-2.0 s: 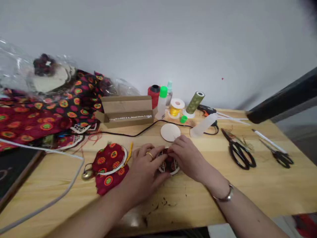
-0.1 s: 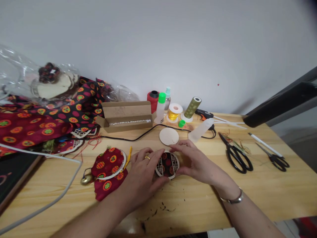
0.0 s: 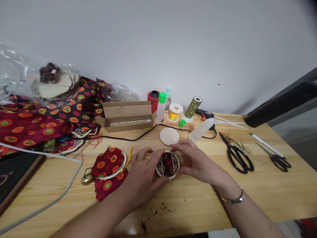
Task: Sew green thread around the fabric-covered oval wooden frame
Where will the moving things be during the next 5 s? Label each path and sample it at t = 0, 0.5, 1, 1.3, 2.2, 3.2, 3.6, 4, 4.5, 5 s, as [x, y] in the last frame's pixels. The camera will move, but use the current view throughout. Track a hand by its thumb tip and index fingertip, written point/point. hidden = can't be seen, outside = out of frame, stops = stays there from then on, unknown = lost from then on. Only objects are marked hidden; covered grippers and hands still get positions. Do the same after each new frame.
left hand: [164, 174]/[164, 151] [164, 174]/[163, 151] [160, 168]/[160, 149] [155, 164]/[160, 149] [156, 172]/[161, 152] [158, 172]/[161, 151] [159, 172]/[163, 152] [159, 172]/[162, 152] [159, 172]/[162, 153] [158, 170]/[161, 150]

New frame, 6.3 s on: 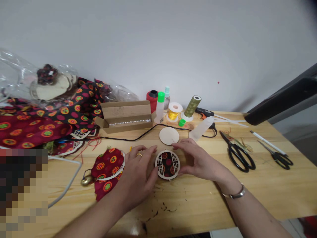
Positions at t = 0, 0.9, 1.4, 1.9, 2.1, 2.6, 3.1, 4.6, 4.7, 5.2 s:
fabric-covered wooden lattice frame: [167, 165] [167, 164] [167, 165] [168, 165] [167, 165] [168, 165] [167, 164] [170, 173] stops
left hand: [154, 166]/[156, 148] [156, 170]/[160, 152] [156, 170]/[161, 152] [155, 166]/[158, 148] [155, 167]/[159, 149] [155, 167]/[158, 149] [156, 165]/[158, 148] [167, 173]/[174, 162] stops
right hand: [178, 172]/[172, 147] [177, 172]/[170, 149] [177, 172]/[170, 150] [177, 182]/[170, 145] [176, 182]/[169, 142] [173, 180]/[169, 143] [174, 179]/[171, 140] [175, 168]/[175, 163] [176, 167]/[175, 164] [177, 167]/[177, 166]

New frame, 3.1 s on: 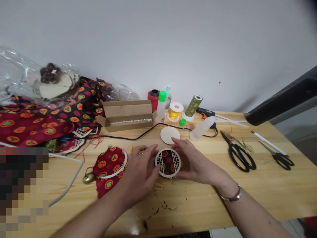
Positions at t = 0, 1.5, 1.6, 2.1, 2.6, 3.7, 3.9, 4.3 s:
fabric-covered wooden lattice frame: [168, 163] [170, 172] [171, 172] [171, 172] [171, 171] [168, 170] stops
left hand: [156, 164]/[159, 147] [167, 172]/[175, 161] [167, 171]/[175, 161] [168, 173]/[177, 161] [166, 169]/[174, 158] [164, 164]/[166, 159] [164, 164]/[166, 160] [163, 164]/[166, 162]
right hand: [175, 177]/[172, 139] [176, 167]/[175, 162] [176, 166]/[176, 163] [178, 166]/[178, 165] [177, 170]/[175, 163] [177, 166]/[178, 169] stops

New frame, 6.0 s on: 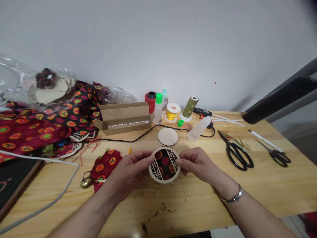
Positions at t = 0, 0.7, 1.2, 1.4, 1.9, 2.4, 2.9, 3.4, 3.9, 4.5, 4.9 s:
fabric-covered wooden lattice frame: [164, 165] [164, 161] [168, 167] [169, 171] [169, 171] [168, 168] [168, 167] [169, 170] stops
left hand: [157, 158]/[159, 154] [161, 162]/[161, 151] [164, 168]/[165, 154] [165, 171]/[167, 157] [164, 172]/[167, 158] [164, 168]/[165, 157] [159, 166]/[159, 152] [158, 168]/[160, 157] [164, 182]/[163, 156] stops
right hand: [175, 161]/[182, 171] [174, 156]/[181, 170] [176, 154]/[174, 161] [175, 157]/[176, 163] [175, 158]/[177, 165] [174, 156]/[174, 160] [176, 154]/[177, 162] [176, 157]/[175, 163] [176, 182]/[167, 156] stops

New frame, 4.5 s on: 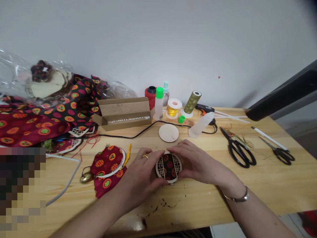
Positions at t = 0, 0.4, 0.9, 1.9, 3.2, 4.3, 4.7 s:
translucent glue bottle: [201, 125] [201, 125] [201, 125] [202, 125] [210, 111] [211, 107] [211, 107]
left hand: [164, 177]/[166, 153] [164, 176]/[166, 153] [164, 176]/[167, 154] [156, 154]/[162, 140] [149, 155]/[156, 145] [151, 152]/[153, 157] [150, 152]/[148, 165]
right hand: [176, 178]/[167, 151] [176, 177]/[166, 151] [175, 180]/[166, 152] [203, 138]/[205, 141] [203, 116]/[206, 115] [189, 132]/[193, 144] [173, 142]/[180, 156]

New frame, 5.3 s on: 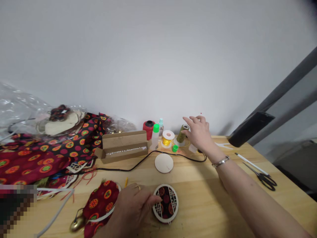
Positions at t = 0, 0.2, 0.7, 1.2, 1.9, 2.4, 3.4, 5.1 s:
green thread spool: [182, 135] [181, 135] [183, 131] [208, 112] [181, 170] [201, 166] [204, 186] [180, 222]
left hand: [157, 194]/[149, 204] [155, 197]/[151, 210] [163, 229]/[171, 232] [157, 217]/[168, 198] [165, 189]/[168, 184] [150, 184]/[152, 190] outside outside
right hand: [185, 129]/[184, 118] [181, 130]/[182, 121] [185, 128]/[184, 122] [215, 117]/[223, 97] [193, 172]/[189, 156] [217, 160]/[210, 147] [214, 164]/[204, 155] [207, 199]/[198, 182]

